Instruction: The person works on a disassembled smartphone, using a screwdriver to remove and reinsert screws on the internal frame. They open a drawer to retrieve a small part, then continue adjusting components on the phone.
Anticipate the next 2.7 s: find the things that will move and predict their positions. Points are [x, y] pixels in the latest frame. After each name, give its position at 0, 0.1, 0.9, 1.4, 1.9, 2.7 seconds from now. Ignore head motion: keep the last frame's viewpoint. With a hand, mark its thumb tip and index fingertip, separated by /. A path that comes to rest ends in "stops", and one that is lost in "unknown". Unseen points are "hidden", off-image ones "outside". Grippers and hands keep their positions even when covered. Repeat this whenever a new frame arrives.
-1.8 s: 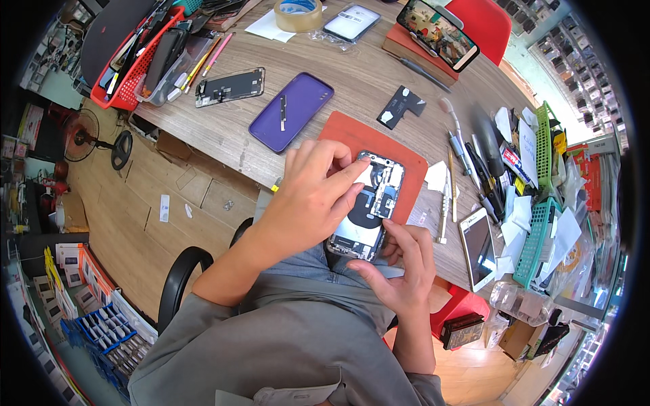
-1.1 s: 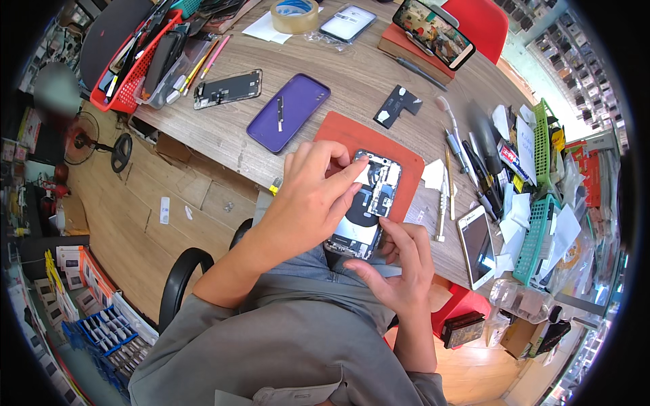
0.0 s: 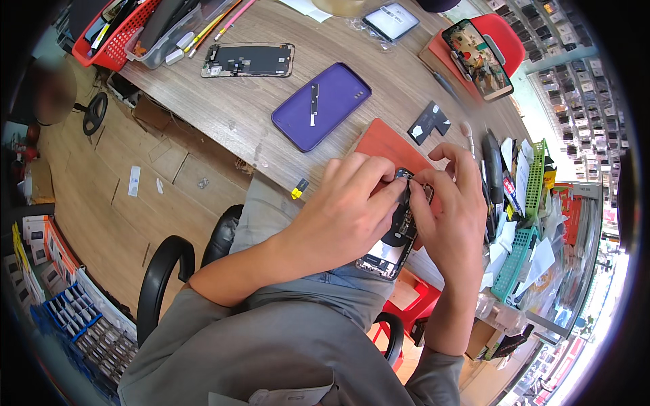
disassembled smartphone body: [393, 225] [392, 225] [389, 224] [386, 219] [379, 212] [382, 206]
left hand: [384, 210]/[403, 182] [384, 210]/[403, 182] [381, 209]/[400, 182] [379, 202]/[399, 184] [369, 206]/[402, 201] [366, 227]/[386, 213]
right hand: [419, 187]/[427, 181] [417, 187]/[425, 177] [417, 187]/[423, 182] [423, 195]/[438, 185] [379, 273]/[375, 266] [400, 250]/[383, 254]

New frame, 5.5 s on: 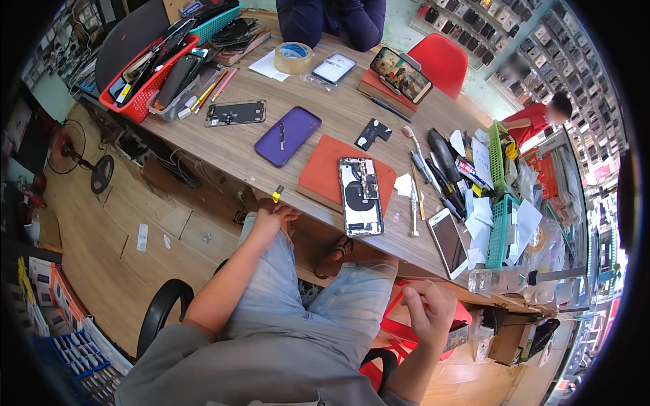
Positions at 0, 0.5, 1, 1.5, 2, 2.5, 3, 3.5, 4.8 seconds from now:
right hand: [402, 292]/[406, 289] [411, 252]/[408, 256] [416, 245]/[411, 251] [417, 243]/[412, 251] unknown

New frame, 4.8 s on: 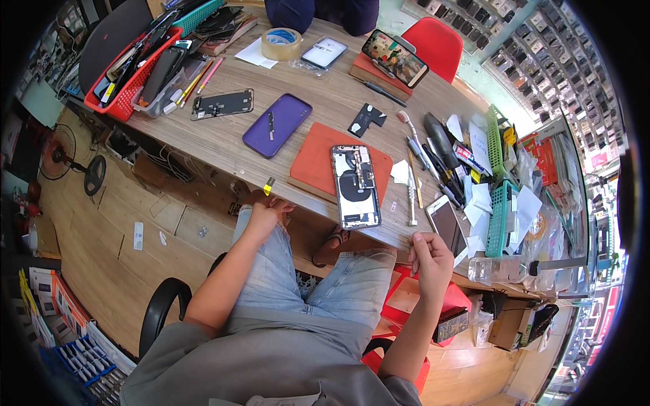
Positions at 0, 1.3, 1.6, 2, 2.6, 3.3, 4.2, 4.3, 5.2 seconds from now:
right hand: [416, 234]/[411, 241] [417, 235]/[412, 242] [418, 235]/[414, 242] [417, 235]/[413, 242] [416, 236]/[412, 243] [416, 235]/[412, 243] [437, 222]/[436, 221] [447, 210]/[447, 209] [459, 210]/[463, 204]

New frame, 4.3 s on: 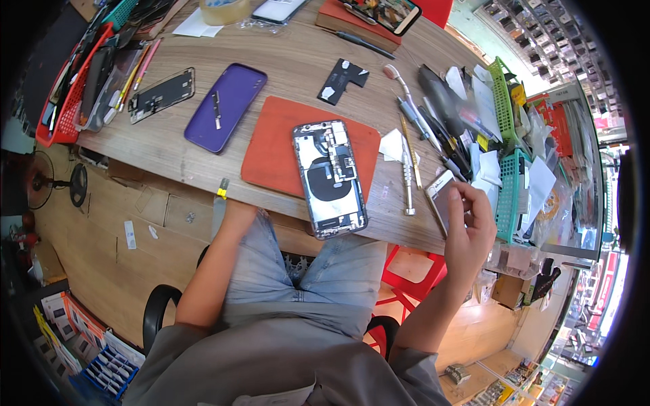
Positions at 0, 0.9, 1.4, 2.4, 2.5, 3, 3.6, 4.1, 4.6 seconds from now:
grey precision screwdriver: [410, 116] [410, 116] [419, 125] [444, 136] [461, 148] [435, 159] [400, 146] [387, 146] [383, 143]
left hand: [263, 176]/[259, 165] [267, 178]/[262, 180] [269, 180]/[266, 175] [271, 178]/[266, 177] [270, 178]/[265, 180] [271, 178]/[265, 183] [272, 182]/[270, 171] stops
right hand: [453, 191]/[453, 188] [465, 182]/[469, 175] [430, 144]/[438, 138] [447, 140]/[462, 129] [457, 144]/[474, 127] [464, 125]/[462, 118] [387, 139]/[409, 110] [359, 144]/[392, 130] [369, 148]/[389, 120]

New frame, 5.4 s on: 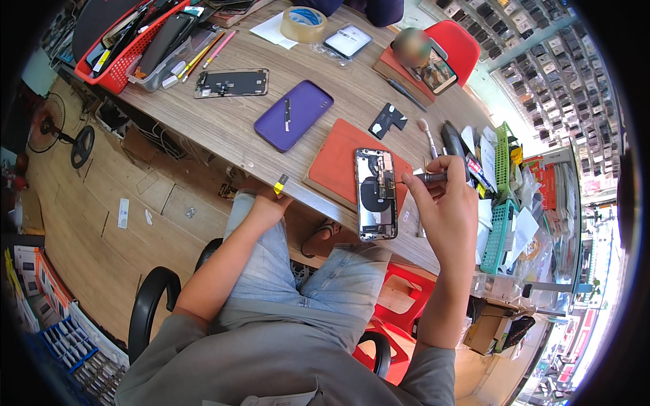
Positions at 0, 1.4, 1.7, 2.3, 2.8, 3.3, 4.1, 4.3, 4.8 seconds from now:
grey precision screwdriver: [429, 179] [428, 181] [427, 183] [422, 173] [421, 150] [421, 147] [420, 150] [413, 148] [402, 137]
left hand: [293, 196]/[289, 182] [294, 194]/[290, 183] [294, 193]/[291, 187] [294, 194]/[292, 185] [294, 197]/[294, 184] [295, 195]/[294, 183] [298, 194]/[297, 187] [297, 193]/[297, 187] [296, 193]/[285, 195]
right hand: [408, 181]/[430, 169] [414, 186]/[435, 176] [417, 185]/[436, 177] [402, 191]/[406, 182] [402, 187]/[404, 177] [401, 180]/[403, 173] [403, 189]/[401, 181] [403, 189]/[400, 179] [397, 179]/[398, 173]

